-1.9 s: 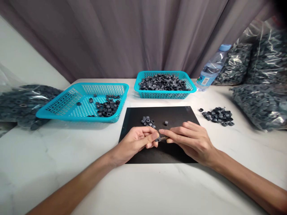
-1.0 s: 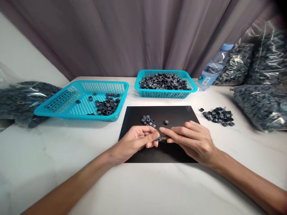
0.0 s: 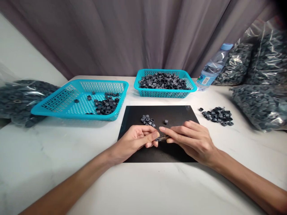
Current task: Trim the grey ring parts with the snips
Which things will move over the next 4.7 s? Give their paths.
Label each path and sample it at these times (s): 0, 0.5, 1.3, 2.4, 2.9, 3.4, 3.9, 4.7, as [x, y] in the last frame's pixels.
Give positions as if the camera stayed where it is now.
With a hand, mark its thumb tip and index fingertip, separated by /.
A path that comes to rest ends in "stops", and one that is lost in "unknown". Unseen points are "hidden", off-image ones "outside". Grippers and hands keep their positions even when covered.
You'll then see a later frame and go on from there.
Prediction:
small metal snips: [165, 138] [170, 131] [169, 142] [210, 105] [208, 108] [179, 116] [169, 124] [173, 131]
grey ring part: [166, 122] [166, 122] [166, 122] [166, 122] [166, 122] [166, 122] [165, 126] [163, 135]
left hand: [163, 134]/[160, 142] [163, 134]/[159, 141] [162, 133]/[160, 139] [151, 120]/[146, 132] [153, 122]/[148, 134] [153, 123]/[149, 134] [155, 128]/[153, 129] [161, 139]/[163, 134]
right hand: [170, 137]/[160, 128] [175, 133]/[165, 123] [167, 140]/[163, 138] [213, 107]/[211, 109] [211, 109]/[205, 108] [184, 117]/[174, 115] [169, 124]/[164, 126] [165, 134]/[168, 143]

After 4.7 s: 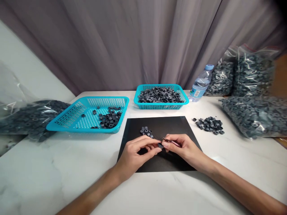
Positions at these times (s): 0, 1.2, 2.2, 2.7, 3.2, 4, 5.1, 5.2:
small metal snips: [170, 142] [172, 140] [173, 144] [170, 135] [164, 140] stops
left hand: [160, 150]/[161, 145] [159, 149]/[163, 144] [160, 148]/[164, 148] [161, 146]/[161, 142] [159, 144]/[159, 139] [161, 146]/[160, 142] stops
right hand: [162, 145]/[166, 153] [164, 145]/[167, 149] [164, 151]/[164, 148] [171, 137]/[168, 147] [168, 143]/[159, 138] [169, 144]/[158, 139] stops

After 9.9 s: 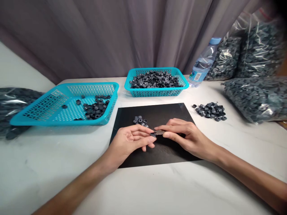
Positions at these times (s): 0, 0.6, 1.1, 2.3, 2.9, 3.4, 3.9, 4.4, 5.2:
small metal snips: [159, 133] [158, 134] [167, 133] [187, 108] [170, 119] [170, 120] [170, 122] [180, 122] [174, 140]
grey ring part: hidden hidden hidden hidden hidden hidden hidden [145, 130] [154, 136]
left hand: [157, 138]/[155, 134] [158, 140]/[155, 136] [159, 145]/[152, 139] [137, 123]/[135, 124] [141, 126]/[139, 113] [136, 121]/[135, 121] [131, 120]/[130, 123] [143, 132]/[144, 126] [153, 139]/[149, 131]
right hand: [164, 135]/[154, 129] [164, 136]/[153, 132] [153, 138]/[158, 143] [188, 109]/[187, 114] [172, 121]/[169, 123] [172, 122]/[169, 123] [172, 122]/[169, 123] [171, 120]/[168, 126] [161, 139]/[159, 136]

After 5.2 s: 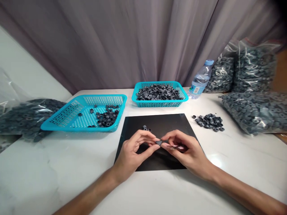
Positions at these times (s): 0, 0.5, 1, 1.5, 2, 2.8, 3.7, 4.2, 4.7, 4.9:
small metal snips: [176, 147] [178, 146] [180, 144] [179, 146] [180, 145] [178, 142] [176, 134] [172, 141] stops
grey ring part: [159, 143] [161, 143] [154, 138] [120, 128] [85, 118] stops
grey ring part: hidden hidden hidden hidden hidden [146, 134] [156, 143] [159, 146] stops
left hand: [158, 146]/[155, 138] [158, 146]/[159, 142] [152, 138]/[154, 137] [120, 120]/[117, 111] [146, 136]/[138, 137] [147, 137]/[143, 135] [157, 147]/[160, 141] [161, 150]/[160, 142] [159, 145]/[163, 143] [161, 148]/[164, 143]
right hand: [164, 146]/[163, 143] [166, 143]/[164, 147] [169, 140]/[166, 146] [168, 142]/[168, 150] [168, 140]/[166, 150] [167, 137]/[166, 149] [166, 141]/[166, 141] [164, 147]/[160, 143] [164, 144]/[164, 148] [164, 142]/[165, 148]

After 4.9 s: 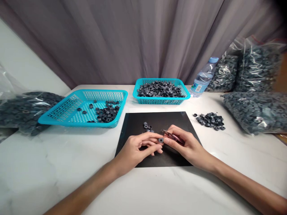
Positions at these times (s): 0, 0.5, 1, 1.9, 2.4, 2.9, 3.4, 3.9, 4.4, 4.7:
small metal snips: [172, 136] [173, 137] [173, 137] [169, 126] [168, 127] [168, 127] [174, 136] stops
grey ring part: hidden hidden hidden [144, 125] [143, 126] [145, 128] [162, 139] stops
left hand: [162, 145]/[165, 140] [161, 144]/[161, 148] [163, 145]/[166, 140] [133, 120]/[130, 110] [141, 126]/[145, 124] [145, 127]/[142, 127] [164, 145]/[164, 135] [162, 141]/[163, 136] [161, 139]/[163, 137] [161, 137]/[164, 144]
right hand: [165, 138]/[166, 144] [164, 142]/[163, 140] [165, 139]/[169, 145] [171, 129]/[167, 130] [170, 130]/[165, 132] [169, 130]/[165, 135] [163, 145]/[165, 138] [164, 144]/[165, 141] [164, 141]/[164, 139] [164, 141]/[165, 141]

